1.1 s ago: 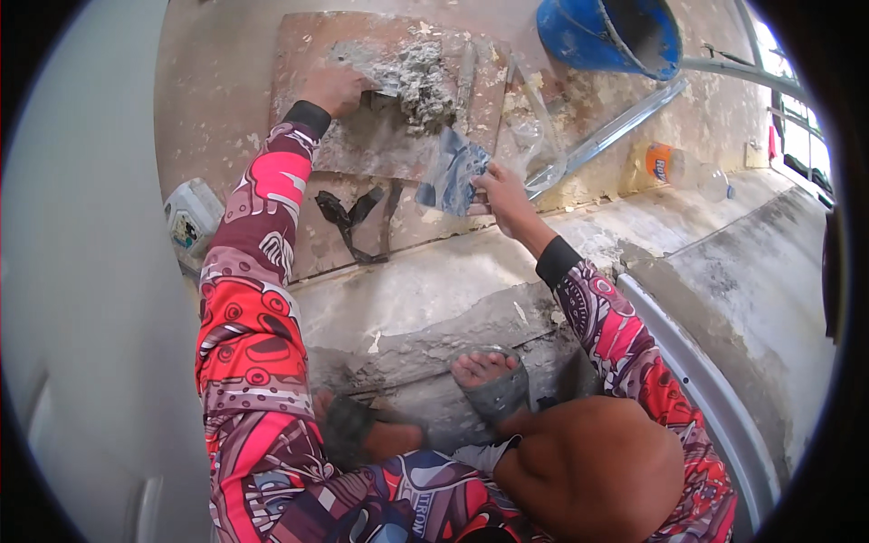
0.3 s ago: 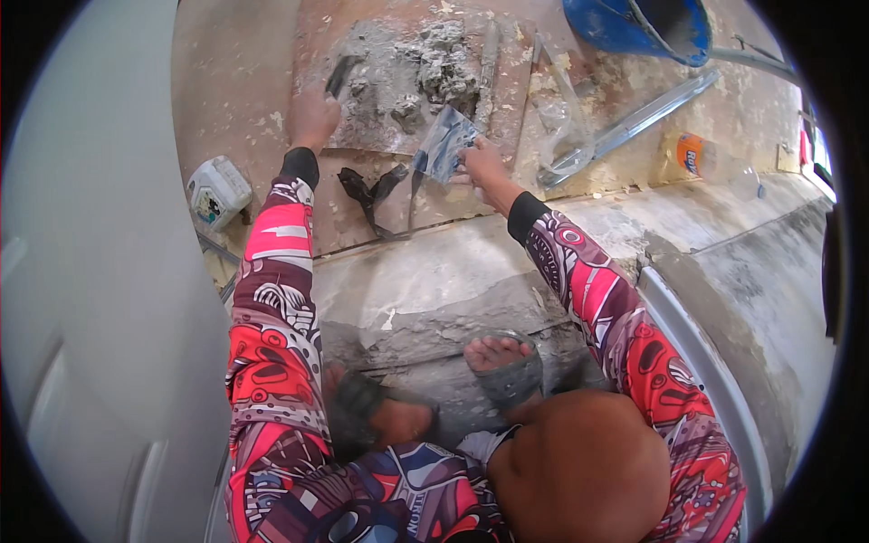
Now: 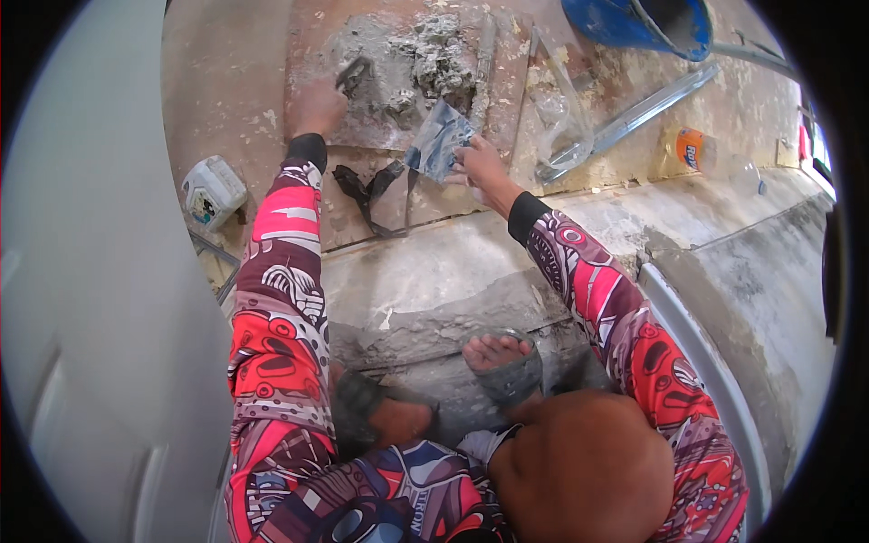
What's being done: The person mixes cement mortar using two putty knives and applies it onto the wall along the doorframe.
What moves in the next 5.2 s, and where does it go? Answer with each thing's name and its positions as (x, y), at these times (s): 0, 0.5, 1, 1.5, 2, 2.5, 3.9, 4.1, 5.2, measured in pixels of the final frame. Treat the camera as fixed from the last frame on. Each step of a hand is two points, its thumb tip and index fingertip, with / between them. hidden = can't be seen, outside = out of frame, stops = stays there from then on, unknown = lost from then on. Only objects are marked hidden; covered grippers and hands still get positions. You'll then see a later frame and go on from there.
rectangular steel putty knife: (353, 75) (418, 123) (377, 130) (304, 82) (382, 185) (405, 201) (361, 176) (353, 153) (422, 117)
rectangular steel putty knife: (440, 140) (441, 134) (441, 123) (428, 126) (435, 179) (463, 45) (449, 60) (417, 101) (503, 42)
left hand: (332, 96)/(328, 80) (394, 140)/(396, 127) (338, 163)/(345, 126) (301, 113)/(309, 98) (303, 210)/(309, 169) (332, 223)/(349, 214) (350, 207)/(359, 196) (347, 176)/(346, 150) (333, 185)/(357, 106)
right hand: (455, 152)/(453, 141) (445, 138)/(442, 128) (459, 115)/(450, 100) (473, 110)/(453, 95) (482, 123)/(465, 109) (517, 119)/(486, 73) (506, 78)/(482, 55) (489, 143)/(439, 68) (551, 93)/(528, 67)

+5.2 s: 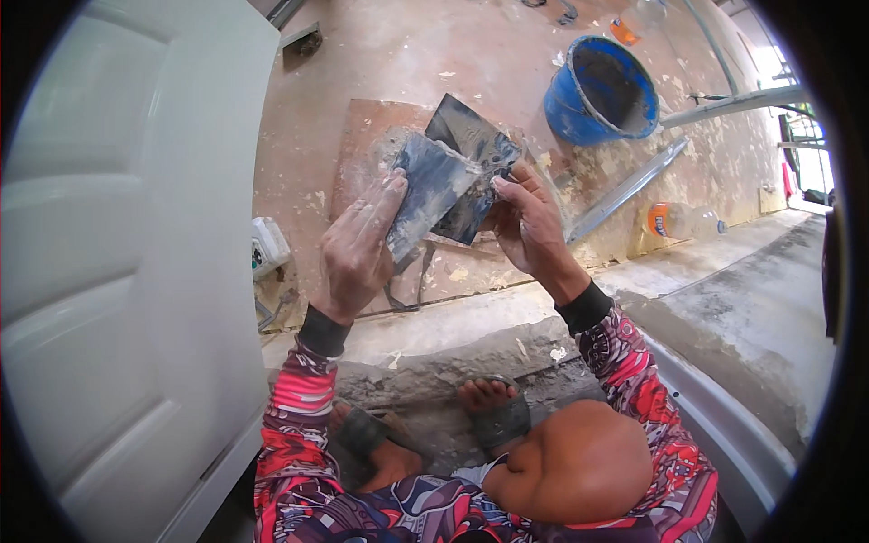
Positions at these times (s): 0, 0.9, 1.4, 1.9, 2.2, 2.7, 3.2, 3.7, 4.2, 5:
rectangular steel putty knife: (428, 190) (380, 230) (402, 221) (381, 212) (359, 167) (446, 193) (407, 182) (397, 189) (392, 219) (414, 199)
rectangular steel putty knife: (472, 152) (454, 142) (454, 140) (423, 185) (433, 183) (468, 137) (460, 167) (447, 168) (449, 157) (459, 171)
left hand: (378, 225)/(399, 179) (373, 260)/(376, 264) (393, 245)/(395, 238) (368, 226)/(373, 212) (349, 202)/(359, 188) (387, 213)/(402, 171) (377, 226)/(395, 175) (376, 234)/(383, 215) (379, 240)/(383, 231) (370, 233)/(387, 192)
right hand: (499, 178)/(486, 165) (495, 156)/(484, 144) (486, 173)/(477, 149) (468, 221)/(436, 177) (471, 218)/(455, 191) (490, 180)/(490, 184) (504, 176)/(506, 183) (486, 174)/(483, 178) (469, 189)/(455, 165) (483, 188)/(478, 189)

